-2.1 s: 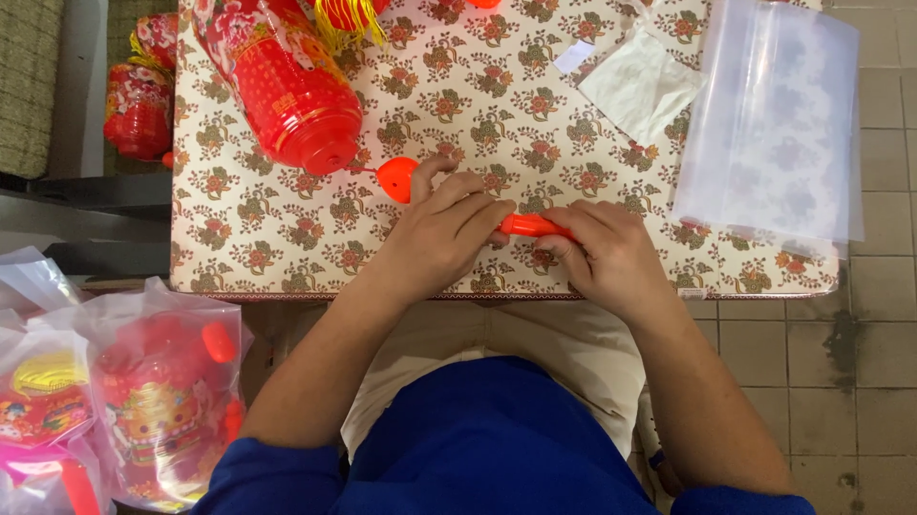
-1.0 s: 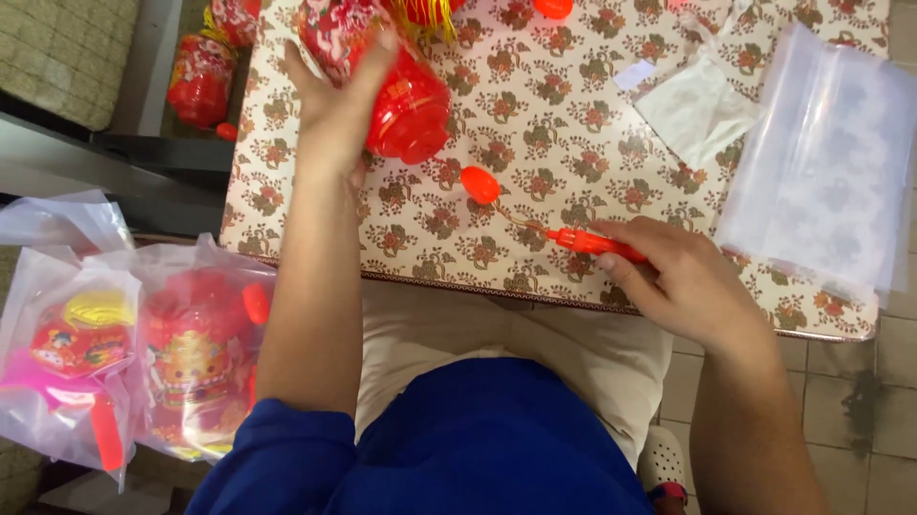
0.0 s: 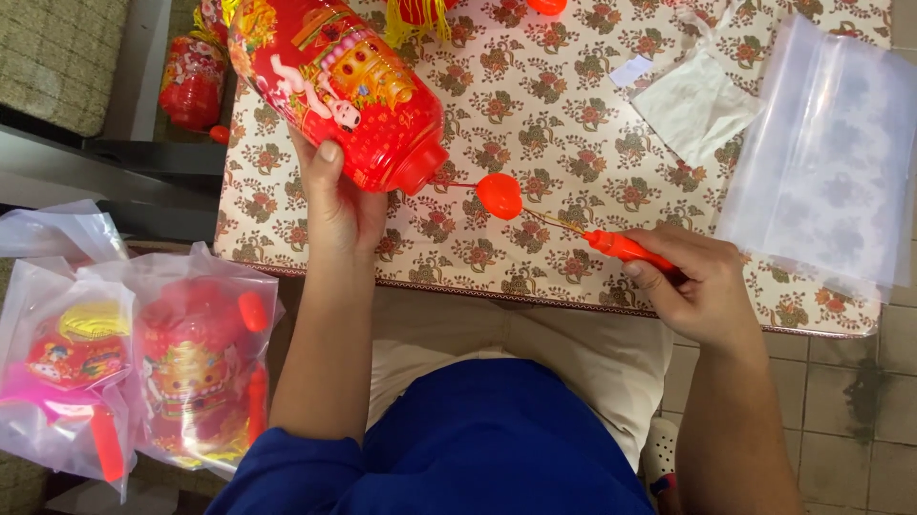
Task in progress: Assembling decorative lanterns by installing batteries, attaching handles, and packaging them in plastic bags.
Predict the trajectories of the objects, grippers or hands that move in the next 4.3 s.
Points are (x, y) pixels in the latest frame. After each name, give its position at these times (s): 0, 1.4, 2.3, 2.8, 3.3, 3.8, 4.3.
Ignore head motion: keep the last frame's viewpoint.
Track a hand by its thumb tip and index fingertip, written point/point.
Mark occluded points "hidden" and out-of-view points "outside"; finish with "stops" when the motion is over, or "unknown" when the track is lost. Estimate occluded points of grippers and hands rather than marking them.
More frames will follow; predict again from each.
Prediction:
large red lantern with yellow tassel: (341, 89) (337, 90) (343, 97) (354, 96) (371, 98) stops
orange tube handle: (636, 253) (635, 258) (629, 245) (631, 243) (627, 229) (633, 228) (616, 210)
small orange handle cap on a wire: (595, 237) (593, 247) (587, 231) (587, 228) (577, 213) (591, 216) (577, 195)
left hand: (335, 150)/(309, 82) (332, 152)/(313, 87) (367, 114)/(264, 113) (355, 103)/(259, 99) (463, 188)/(465, 174) (602, 223)/(595, 198) (594, 198)/(579, 177)
right hand: (628, 264)/(617, 233) (618, 273)/(615, 242) (605, 263)/(607, 231) (614, 255)/(611, 225) (610, 242)/(609, 217) (609, 240)/(608, 214) (646, 214)/(625, 197)

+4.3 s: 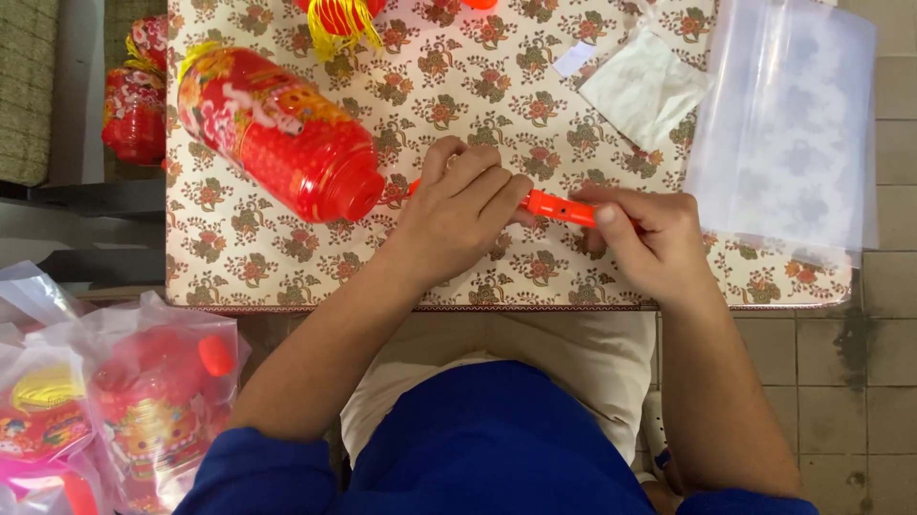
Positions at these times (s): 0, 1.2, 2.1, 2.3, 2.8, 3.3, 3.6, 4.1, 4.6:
orange tube handle: (567, 212) (589, 204) (590, 212) (578, 215) (585, 214) (594, 215) (601, 208) (613, 202) (623, 242)
small orange handle cap on a wire: (526, 200) (528, 196) (527, 203) (528, 205) (530, 206) (529, 207) (529, 200) (507, 152) (506, 145)
blue and white battery: hidden hidden hidden hidden hidden hidden hidden (547, 187) (532, 279)
left hand: (542, 202)/(524, 182) (539, 200)/(522, 182) (542, 209)/(529, 183) (544, 213)/(529, 187) (545, 217)/(531, 192) (547, 215)/(530, 193) (542, 208)/(530, 184) (506, 177)/(516, 133) (514, 223)/(568, 219)
right hand: (598, 213)/(577, 195) (583, 217)/(585, 191) (584, 220)/(586, 197) (591, 212)/(586, 205) (586, 217)/(584, 203) (582, 223)/(589, 201) (584, 215)/(597, 195) (595, 208)/(606, 184) (601, 262)/(629, 178)

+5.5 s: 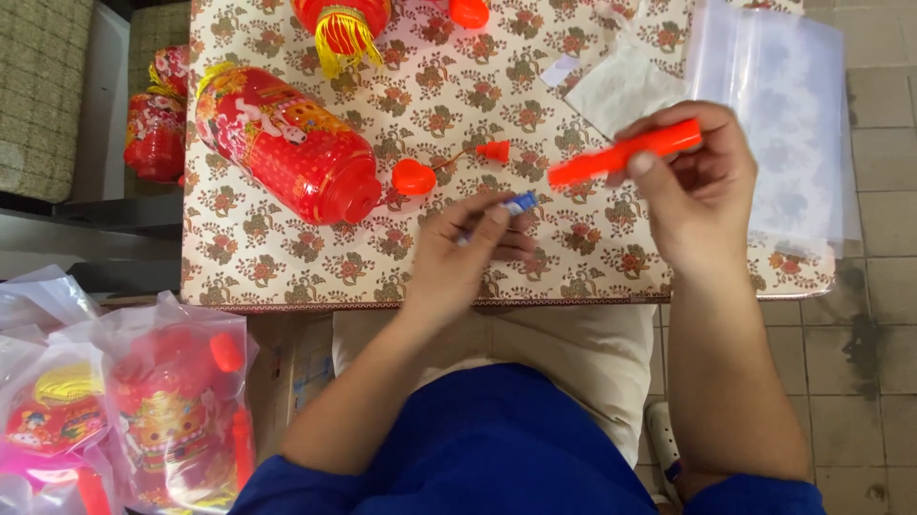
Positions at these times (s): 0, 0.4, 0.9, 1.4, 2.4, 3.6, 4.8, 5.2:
orange tube handle: (625, 153) (535, 97) (516, 83) (517, 81) (517, 81) (583, 139) (553, 190) (548, 189)
small orange handle cap on a wire: (494, 150) (494, 150) (494, 150) (494, 150) (494, 150) (503, 147) (521, 192) (525, 195)
blue and white battery: (470, 235) (490, 147) hidden hidden hidden (474, 97) stops
blue and white battery: (516, 205) (510, 154) (535, 125) (561, 57) (551, 69) (544, 80) stops
left hand: (506, 216)/(519, 196) (510, 159)/(513, 152) (521, 140)/(530, 128) (478, 112)/(493, 105) (467, 115)/(496, 73) (477, 166)/(501, 153) (518, 202)/(519, 174) (523, 207)/(520, 175)
right hand: (628, 154)/(650, 126) (550, 111)/(551, 102) (558, 138)/(531, 83) (555, 73)/(559, 45) (544, 87)/(552, 56) (585, 158)/(589, 109) (555, 199)/(546, 174) (558, 199)/(554, 178)

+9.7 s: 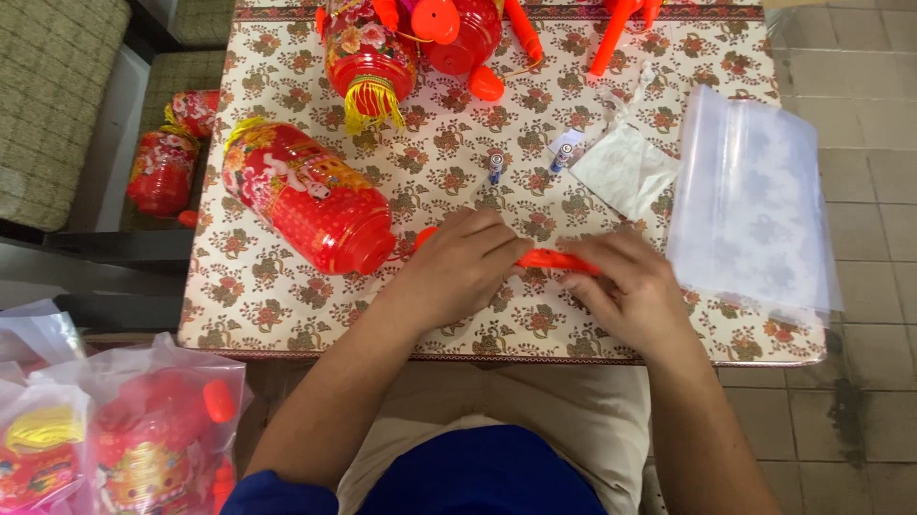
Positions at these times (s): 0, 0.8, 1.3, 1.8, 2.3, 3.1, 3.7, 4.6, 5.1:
orange tube handle: (562, 260) (552, 258) (544, 259) (535, 260) (558, 297) (492, 306) (472, 316) (508, 315) (519, 307)
small orange handle cap on a wire: (526, 257) (513, 252) (513, 251) (513, 251) (504, 252) (490, 253) (478, 259) (490, 258) (496, 260)
white wiping cloth: (625, 169) (633, 173) (540, 244) (558, 254) (552, 280) (502, 284) (483, 281) (494, 266) (522, 239)
left hand: (530, 265)/(526, 248) (515, 258)/(515, 244) (522, 263)/(513, 251) (516, 251)/(516, 248) (521, 268)/(530, 271) (526, 342)/(539, 363) (516, 360)/(508, 361) (429, 331)/(431, 324) (348, 216)/(215, 199)
right hand: (562, 261)/(564, 244) (681, 173)/(679, 172) (537, 277)/(550, 244) (555, 267)/(556, 249) (552, 259)/(555, 295) (496, 263)/(489, 276) (471, 251)/(473, 273) (501, 259)/(501, 249) (535, 232)/(535, 256)

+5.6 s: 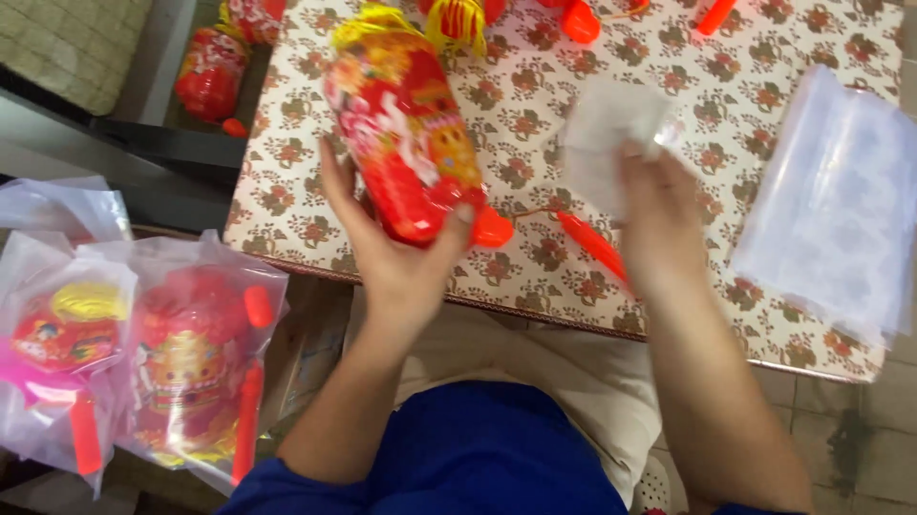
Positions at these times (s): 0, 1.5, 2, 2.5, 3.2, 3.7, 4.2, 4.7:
large red lantern with yellow tassel: (404, 136) (426, 172) (432, 172) (413, 166) (367, 128) (385, 147) (363, 175) (381, 173)
white wiping cloth: (612, 139) (472, 89) (479, 84) (472, 80) (444, 160) (450, 134) (414, 151) (432, 123)
left hand: (463, 210)/(324, 142) (439, 272)/(359, 171) (460, 266)/(351, 161) (428, 262)/(362, 157) (392, 205)/(365, 148) (378, 246)/(387, 164) (387, 213)/(352, 169) (390, 235)/(355, 164)
right hand: (628, 150)/(632, 153) (409, 177)/(429, 75) (398, 165)/(439, 53) (395, 178)/(450, 37) (384, 278)/(426, 140) (397, 274)/(440, 108) (400, 279)/(393, 144) (420, 267)/(410, 112)

